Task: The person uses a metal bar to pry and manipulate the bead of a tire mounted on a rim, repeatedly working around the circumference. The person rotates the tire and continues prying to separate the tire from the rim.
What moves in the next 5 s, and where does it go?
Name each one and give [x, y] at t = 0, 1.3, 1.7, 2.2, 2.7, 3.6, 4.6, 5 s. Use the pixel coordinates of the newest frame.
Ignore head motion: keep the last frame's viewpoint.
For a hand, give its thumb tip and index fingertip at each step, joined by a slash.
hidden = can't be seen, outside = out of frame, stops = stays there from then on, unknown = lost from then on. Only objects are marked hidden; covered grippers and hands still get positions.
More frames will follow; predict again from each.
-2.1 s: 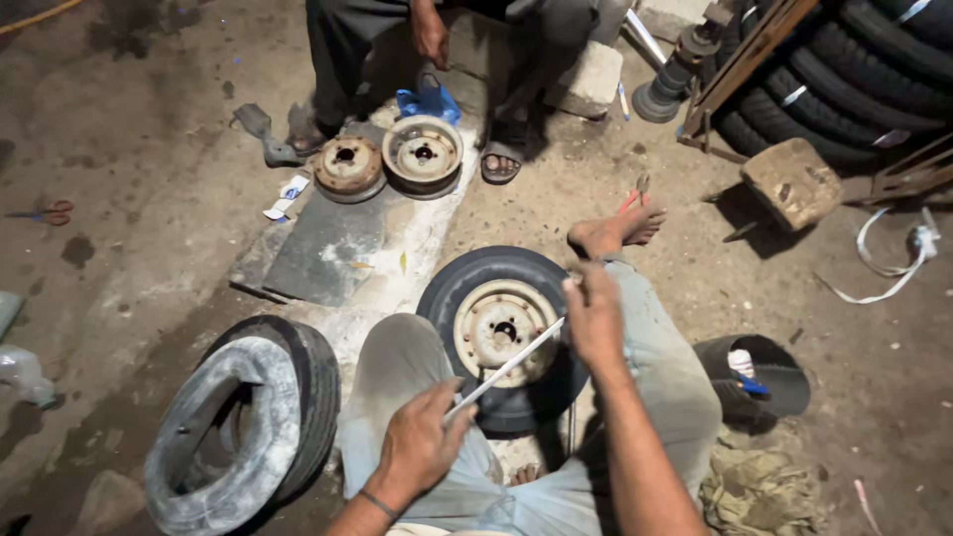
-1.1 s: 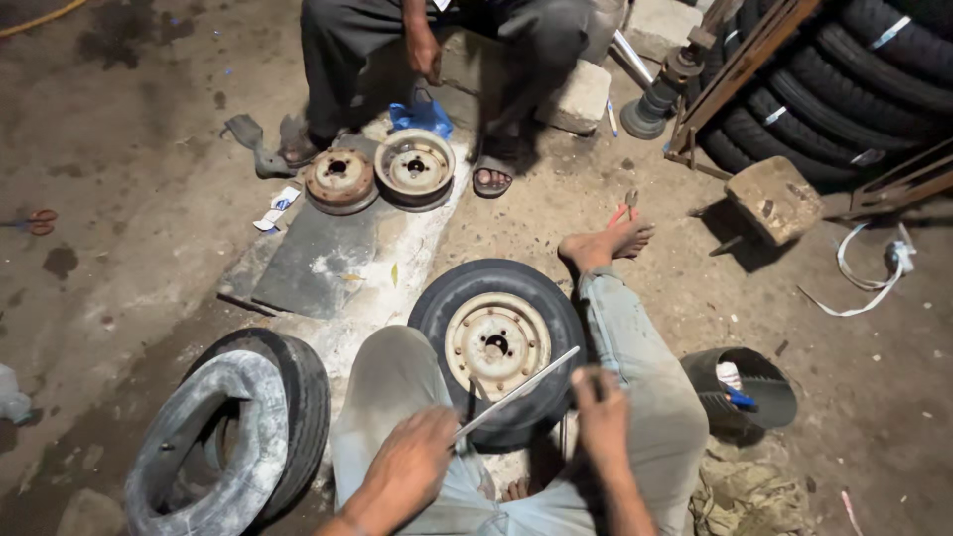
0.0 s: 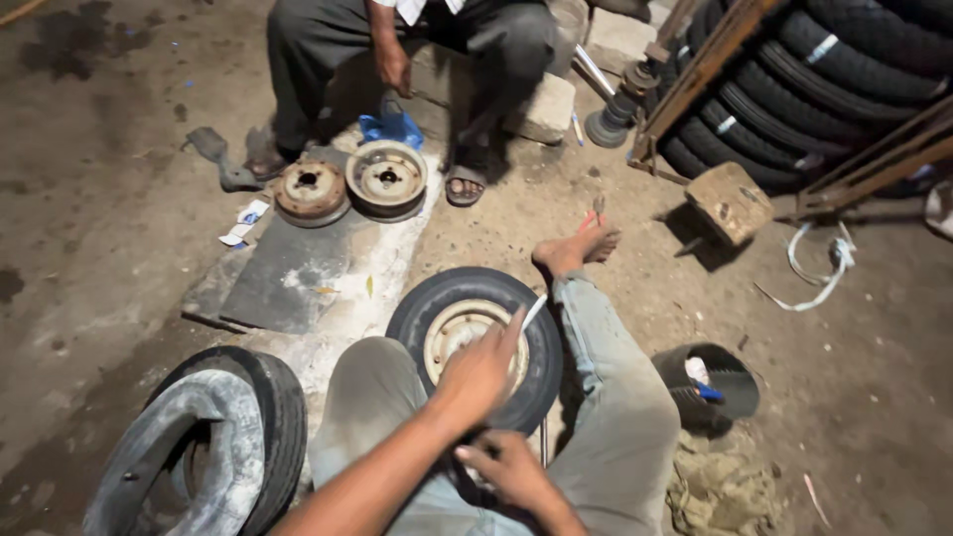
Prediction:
metal T-handle socket wrench: [521, 325] [515, 373] [478, 421] [476, 374] [487, 377] hidden [471, 374] [446, 402]
left hand: [502, 372]/[513, 313] [509, 383]/[512, 355] [436, 462]/[421, 429] [527, 272]/[526, 261] [441, 457]/[461, 406] [578, 376]/[582, 342] [471, 267]/[472, 246] [530, 403]/[540, 357]
right hand: [467, 450]/[471, 447] [484, 436]/[483, 425] [526, 364]/[534, 373] [453, 443]/[461, 464] [549, 367]/[552, 372] [413, 460]/[415, 466] [491, 448]/[494, 465] [494, 419]/[491, 432]

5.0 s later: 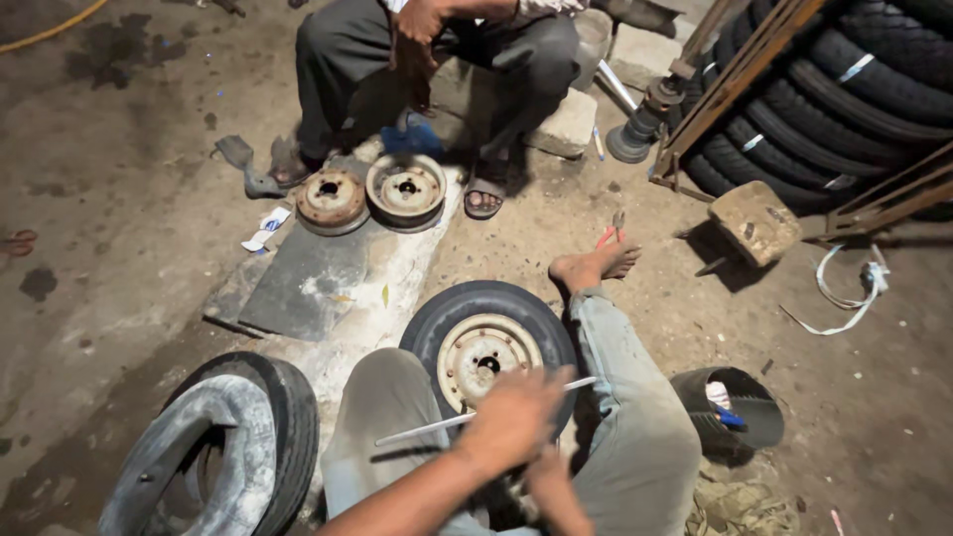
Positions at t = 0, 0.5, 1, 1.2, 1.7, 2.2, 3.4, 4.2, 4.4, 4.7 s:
metal T-handle socket wrench: [465, 418] [482, 395] [480, 432] [471, 426] [458, 397] [524, 377] [459, 433] [505, 395] [512, 388] [506, 387]
left hand: [550, 424]/[562, 376] [414, 367]/[413, 380] [617, 429]/[604, 398] [490, 441]/[473, 405] [399, 324]/[394, 312] [504, 410]/[505, 378] [535, 420]/[535, 403] [443, 332]/[430, 332] [465, 288]/[452, 296] [469, 295]/[460, 299]
right hand: [512, 435]/[509, 447] [574, 398]/[575, 394] [446, 460]/[445, 473] [545, 434]/[534, 446] [526, 438]/[528, 461] [488, 461]/[486, 460] [469, 326]/[480, 325] [577, 427]/[591, 417] [552, 445]/[571, 451] [540, 443]/[570, 459]

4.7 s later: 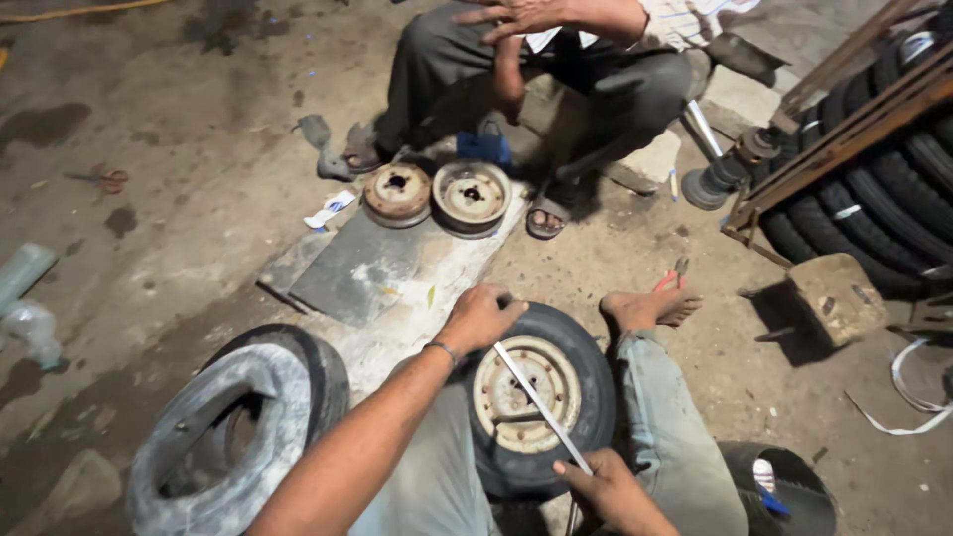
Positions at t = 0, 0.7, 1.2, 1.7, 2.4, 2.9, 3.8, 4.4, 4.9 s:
metal T-handle socket wrench: [541, 406] [539, 407] [553, 393] [550, 411] [537, 425] [533, 416] [626, 398] [614, 398] [617, 383]
left hand: [526, 308]/[515, 309] [578, 312]/[575, 302] [510, 396]/[518, 383] [489, 418]/[500, 413] [429, 328]/[441, 334] [498, 279]/[492, 281] [451, 341]/[445, 338] [463, 342]/[454, 338] [467, 350]/[458, 344]
right hand: [561, 471]/[588, 494] [510, 467]/[506, 483] [533, 453]/[528, 442] [563, 458]/[558, 446] [552, 469]/[560, 472] [550, 451]/[569, 458] [621, 412]/[629, 410] [605, 407]/[622, 403] [612, 404]/[636, 397]

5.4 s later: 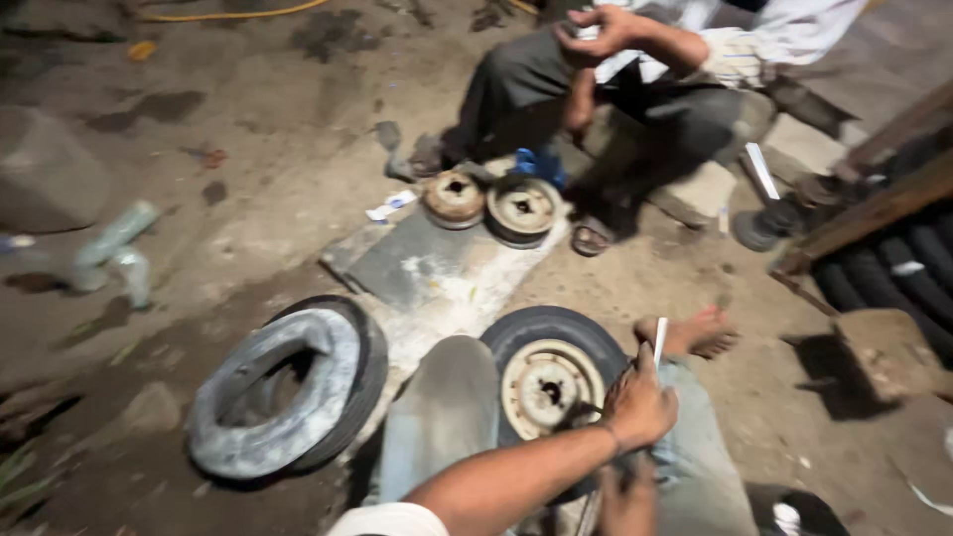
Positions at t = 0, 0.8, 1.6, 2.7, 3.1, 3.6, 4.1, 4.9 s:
metal T-handle socket wrench: [643, 384] [642, 379] [627, 410] [643, 403] [629, 409] [626, 418] [644, 449] [650, 415]
left hand: [661, 394]/[646, 360] [706, 389]/[714, 373] [725, 439]/[728, 429] [684, 389]/[695, 370] [709, 389]/[717, 358] [706, 432]/[704, 424] [685, 400]/[725, 374] [709, 384]/[720, 361]
right hand: [606, 474]/[628, 456] [670, 496]/[662, 508] [732, 443]/[729, 441] [731, 417]/[728, 424] [595, 508]/[587, 516] [736, 454]/[731, 460] [645, 479]/[642, 493] [661, 505]/[647, 528]

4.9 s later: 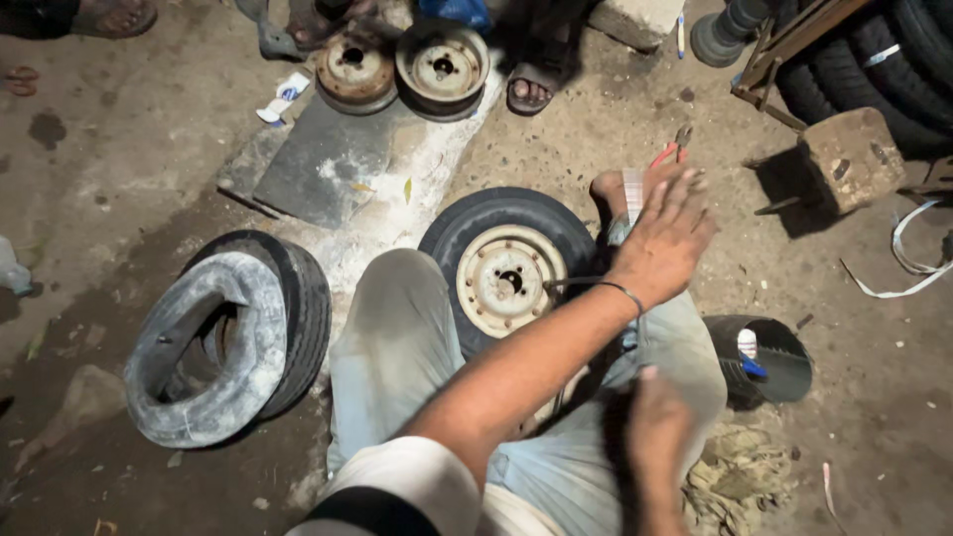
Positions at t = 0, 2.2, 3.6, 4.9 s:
metal T-handle socket wrench: [628, 286] [620, 295] [640, 285] [641, 261]
left hand: [691, 240]/[704, 210] [740, 283]/[748, 236] [722, 288]/[731, 274] [708, 272]/[704, 272]

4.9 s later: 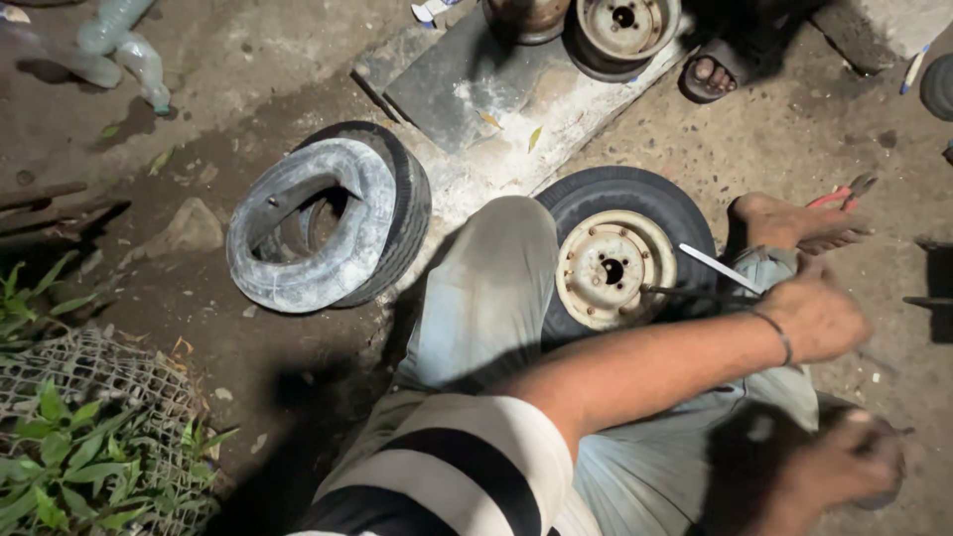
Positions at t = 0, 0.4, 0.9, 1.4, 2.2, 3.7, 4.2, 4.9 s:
metal T-handle socket wrench: [767, 296] [790, 309] [737, 298] [706, 329] [747, 286] [595, 323] [649, 285] [628, 266]
left hand: [844, 337]/[837, 335] [871, 345]/[898, 334] [819, 298]/[837, 236] [762, 345]/[778, 304] [752, 124]/[742, 92] [571, 279]/[577, 276] [594, 265]/[603, 255] [720, 257]/[725, 250]
right hand: [844, 414]/[828, 421] [812, 422]/[790, 425] [757, 404]/[739, 414] [793, 292]/[801, 257] [748, 349]/[771, 380] [591, 332]/[602, 316] [640, 298]/[659, 299] [676, 349]/[681, 337]

